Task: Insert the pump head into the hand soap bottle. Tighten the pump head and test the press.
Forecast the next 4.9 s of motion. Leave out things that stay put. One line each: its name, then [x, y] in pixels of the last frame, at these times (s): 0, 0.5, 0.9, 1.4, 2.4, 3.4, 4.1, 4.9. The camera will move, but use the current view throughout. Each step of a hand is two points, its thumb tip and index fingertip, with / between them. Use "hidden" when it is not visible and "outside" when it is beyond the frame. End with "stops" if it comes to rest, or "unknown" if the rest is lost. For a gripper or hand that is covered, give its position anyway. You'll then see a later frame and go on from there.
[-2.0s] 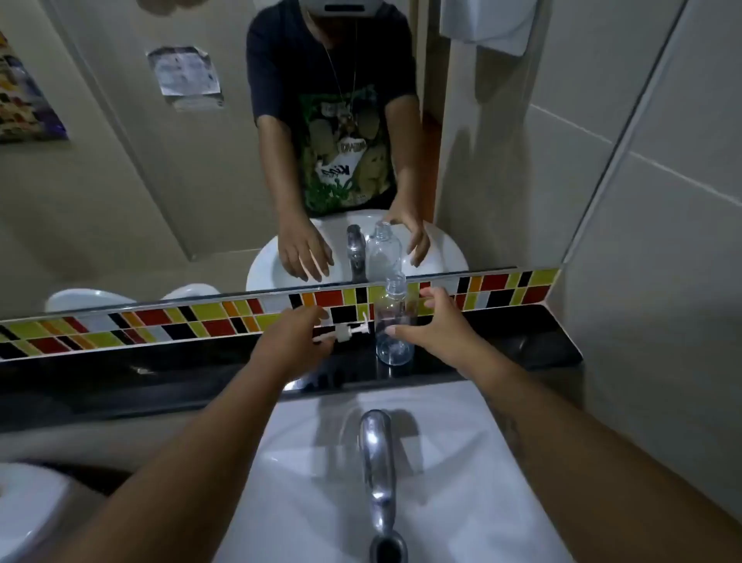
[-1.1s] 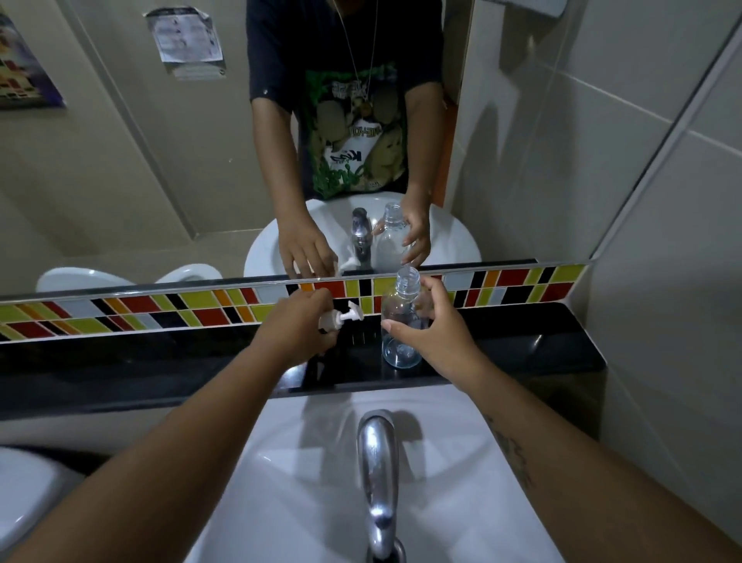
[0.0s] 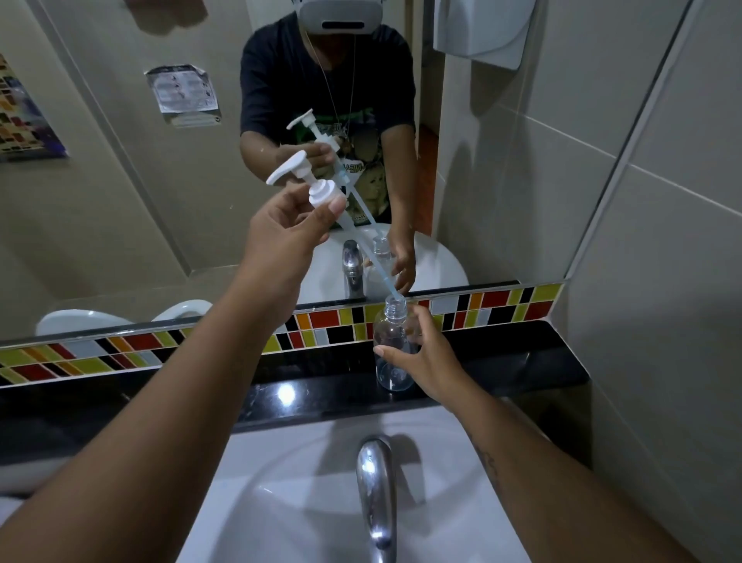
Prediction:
white soap pump head: [325, 196] [373, 240] [392, 281] [394, 297] stops
left hand: [340, 200]/[333, 187] [386, 247]/[379, 231] [405, 293]/[406, 282] [405, 310]/[406, 294] [403, 328]/[400, 302] [400, 351]/[393, 306] [405, 362]/[394, 316] [405, 362]/[395, 318]
right hand: [376, 350]/[398, 309] [376, 350]/[396, 310] [377, 352]/[399, 310] [374, 350]/[396, 307] [398, 306]/[395, 279] [392, 306]/[388, 287] [390, 309]/[393, 293] [391, 308]/[402, 290]

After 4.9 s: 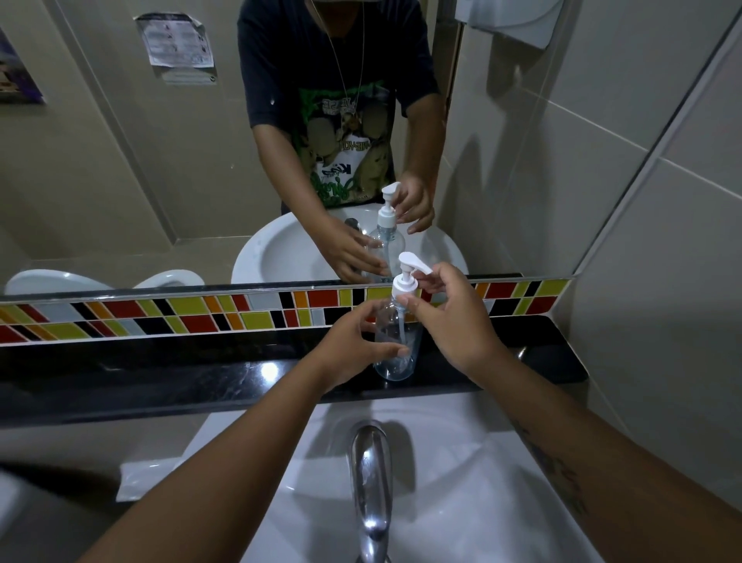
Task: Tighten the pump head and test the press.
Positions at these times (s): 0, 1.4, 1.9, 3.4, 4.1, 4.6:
right hand: [400, 292]/[412, 273] [398, 298]/[395, 267] [398, 296]/[395, 267] [392, 288]/[399, 278] [383, 288]/[395, 242] [394, 286]/[391, 270]

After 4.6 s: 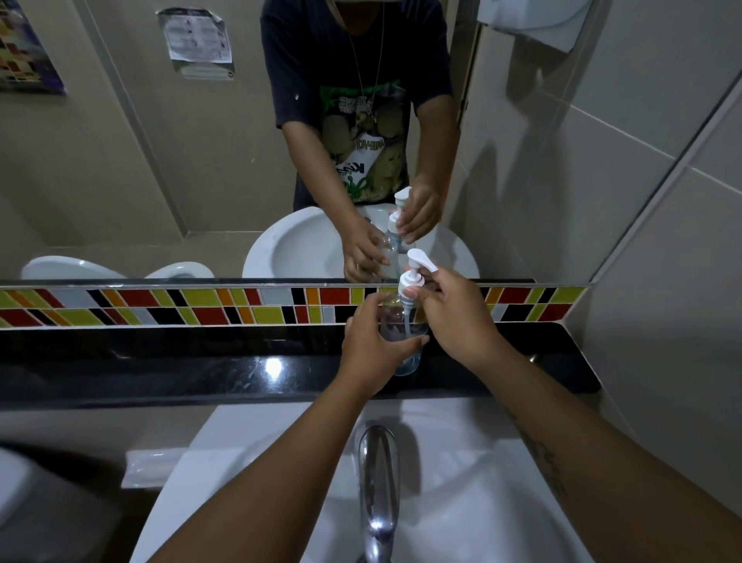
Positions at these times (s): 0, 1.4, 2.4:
left hand: [426, 338]/[398, 299] [419, 334]/[399, 287] [405, 348]/[381, 297]
right hand: [409, 286]/[406, 270] [428, 263]/[414, 246] [419, 333]/[418, 307]

